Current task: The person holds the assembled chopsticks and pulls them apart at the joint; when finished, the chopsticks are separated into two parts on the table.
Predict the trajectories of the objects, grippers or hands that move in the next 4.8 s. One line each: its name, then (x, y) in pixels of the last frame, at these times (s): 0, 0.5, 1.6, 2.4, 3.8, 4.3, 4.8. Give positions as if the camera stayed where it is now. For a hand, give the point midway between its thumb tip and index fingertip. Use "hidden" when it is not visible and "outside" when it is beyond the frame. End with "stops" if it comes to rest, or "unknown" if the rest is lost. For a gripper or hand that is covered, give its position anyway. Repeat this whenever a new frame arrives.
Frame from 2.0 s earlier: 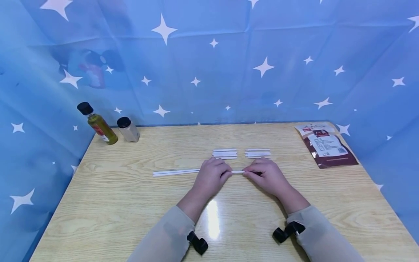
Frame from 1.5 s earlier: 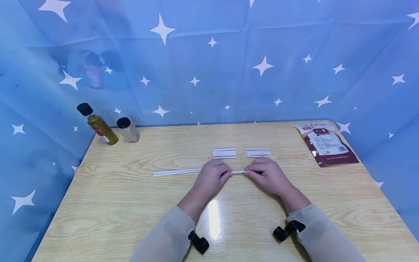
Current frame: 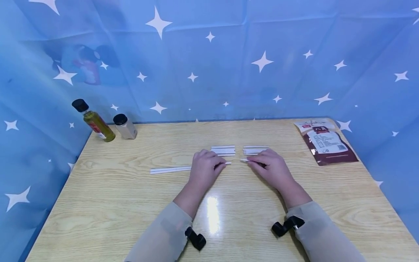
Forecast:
left hand: (231, 163) (233, 157) (231, 153) (219, 155) (167, 168) stops
right hand: (254, 161) (258, 157) (256, 154) (240, 156) (193, 165) stops

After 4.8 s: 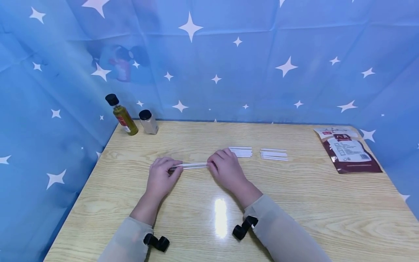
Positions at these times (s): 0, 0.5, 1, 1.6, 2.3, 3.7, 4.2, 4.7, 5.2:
white chopstick half: (182, 165) (182, 165) (183, 166) (187, 167) (195, 164) (241, 163) stops
white chopstick half: (204, 164) (204, 165) (206, 165) (209, 167) (219, 165) (266, 164) (269, 165) stops
left hand: (187, 166) (187, 165) (192, 166) (195, 166) (204, 165) (248, 164) (254, 164) (254, 167) (251, 165)
right hand: (213, 163) (211, 164) (211, 165) (213, 167) (222, 166) (269, 165) (272, 166) (268, 169) (273, 167)

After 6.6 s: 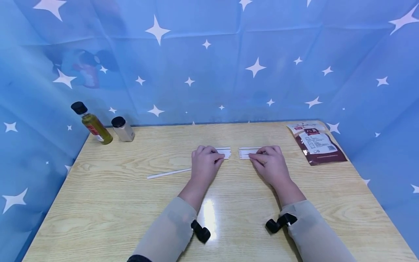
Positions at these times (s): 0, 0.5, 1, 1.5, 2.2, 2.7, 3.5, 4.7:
white chopstick half: (159, 175) (159, 175) (159, 175) (159, 175) (159, 175) (161, 175) (164, 172) (198, 169)
white chopstick half: (183, 171) (183, 171) (183, 171) (183, 171) (183, 171) (184, 170) (187, 169) (221, 168)
left hand: (229, 157) (229, 153) (218, 152) (199, 157) (167, 169) (167, 175) (170, 172) (206, 169)
right hand: (255, 157) (254, 156) (249, 155) (225, 156) (194, 164) (191, 169) (195, 166) (224, 168)

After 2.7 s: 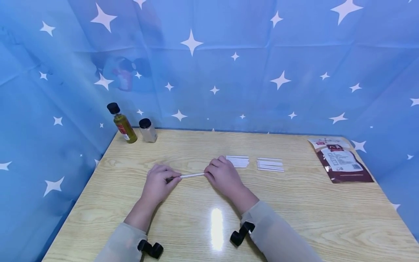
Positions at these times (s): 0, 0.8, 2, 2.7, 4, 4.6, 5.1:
white chopstick half: (181, 177) (185, 174) (218, 175) (230, 179) (230, 178) (226, 175) (228, 174)
white chopstick half: (204, 174) (208, 173) (241, 175) (254, 180) (254, 180) (258, 177) (257, 176)
left hand: (186, 177) (189, 174) (225, 175) (240, 179) (239, 178) (234, 176) (236, 175)
right hand: (209, 173) (214, 171) (242, 176) (255, 180) (255, 180) (261, 177) (260, 177)

